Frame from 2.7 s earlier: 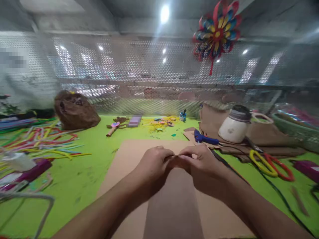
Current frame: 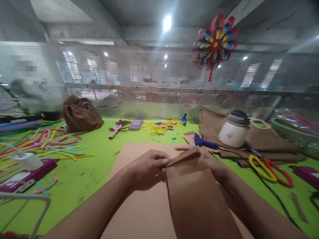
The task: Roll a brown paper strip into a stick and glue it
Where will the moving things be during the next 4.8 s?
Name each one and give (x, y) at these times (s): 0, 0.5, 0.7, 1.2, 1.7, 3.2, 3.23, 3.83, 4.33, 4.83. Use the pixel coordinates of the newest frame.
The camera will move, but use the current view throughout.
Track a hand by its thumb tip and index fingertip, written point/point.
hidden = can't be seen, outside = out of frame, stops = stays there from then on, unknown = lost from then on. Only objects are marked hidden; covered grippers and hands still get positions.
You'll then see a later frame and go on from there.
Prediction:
brown paper strip: (198, 198) (237, 158) (250, 144) (181, 205) (176, 205) (178, 200) (178, 200) (176, 206) (177, 206) (175, 202)
left hand: (172, 161)/(170, 168) (172, 158)/(174, 161) (163, 146)/(166, 151) (169, 168)/(169, 170) (172, 167)/(171, 172) (171, 160)/(173, 163) (171, 160)/(173, 162) (172, 158)/(168, 169) (175, 167)/(169, 174) (173, 163)/(172, 166)

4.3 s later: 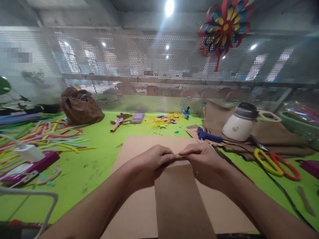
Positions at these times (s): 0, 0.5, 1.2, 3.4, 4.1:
left hand: (178, 160)/(172, 167) (176, 156)/(175, 159) (174, 156)/(176, 159) (176, 162)/(173, 168) (174, 158)/(169, 162)
right hand: (181, 156)/(182, 157) (185, 159)/(183, 158) (184, 154)/(184, 159) (180, 161)/(184, 168) unknown

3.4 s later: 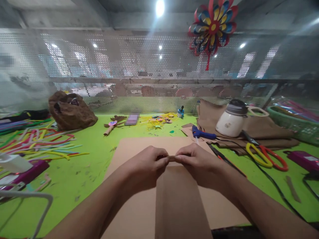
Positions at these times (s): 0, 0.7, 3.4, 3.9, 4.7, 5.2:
brown paper strip: (180, 200) (174, 199) (209, 200) (176, 207) (168, 201) (169, 202)
left hand: (171, 162)/(169, 168) (169, 158)/(164, 163) (169, 160)/(170, 164) (170, 162)/(166, 171) (171, 161)/(167, 169) (170, 160)/(167, 169)

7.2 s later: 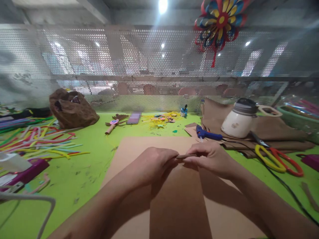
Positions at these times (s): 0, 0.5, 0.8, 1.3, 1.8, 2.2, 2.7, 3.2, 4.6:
brown paper strip: (178, 199) (180, 196) (181, 195) (181, 196) (184, 198) (189, 201) (193, 197) (193, 198) (190, 202)
left hand: (177, 162)/(174, 167) (174, 161)/(173, 166) (174, 160)/(172, 164) (177, 160)/(174, 164) (176, 159)/(179, 161) (179, 160)/(177, 157) (172, 159)/(167, 167) (177, 161)/(179, 163) (173, 157)/(166, 167)
right hand: (186, 161)/(185, 163) (183, 157)/(183, 160) (183, 156)/(184, 160) (181, 158)/(183, 161) (185, 156)/(186, 161) (181, 160)/(181, 163) (185, 154)/(187, 158) stops

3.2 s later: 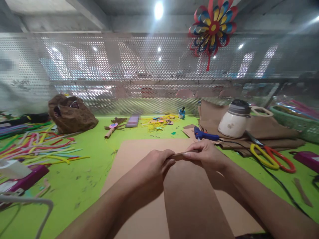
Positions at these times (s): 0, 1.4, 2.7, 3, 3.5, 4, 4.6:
brown paper strip: (192, 197) (189, 201) (184, 202) (180, 202) (178, 202) (183, 202) (186, 201)
left hand: (176, 162)/(178, 164) (172, 158)/(166, 168) (177, 164)/(175, 168) (177, 165)/(170, 167) (174, 165)/(169, 167) (169, 161)/(158, 169) (168, 158)/(162, 166)
right hand: (183, 156)/(186, 161) (183, 155)/(185, 161) (176, 165)/(179, 170) (181, 165)/(186, 169) (180, 162)/(186, 167) (184, 156)/(191, 162) (186, 154)/(192, 160)

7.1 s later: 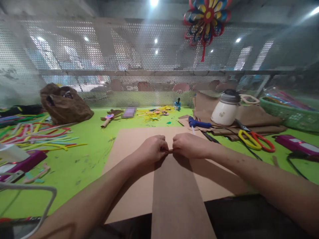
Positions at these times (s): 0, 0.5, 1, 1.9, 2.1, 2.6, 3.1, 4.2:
brown paper strip: (178, 195) (181, 193) (181, 194) (184, 199) (184, 200) (186, 197) (175, 189) (186, 171)
left hand: (168, 152)/(167, 155) (166, 152)/(166, 155) (169, 151)/(167, 156) (157, 156)/(166, 156) (159, 156)/(166, 157) (163, 143)/(167, 150) (169, 152)/(165, 157) (173, 145)/(168, 156)
right hand: (176, 151)/(176, 154) (175, 154)/(177, 157) (173, 151)/(177, 154) (183, 155)/(182, 156) (182, 155)/(183, 158) (184, 157)/(179, 157) (179, 153)/(172, 151) (180, 143)/(178, 146)

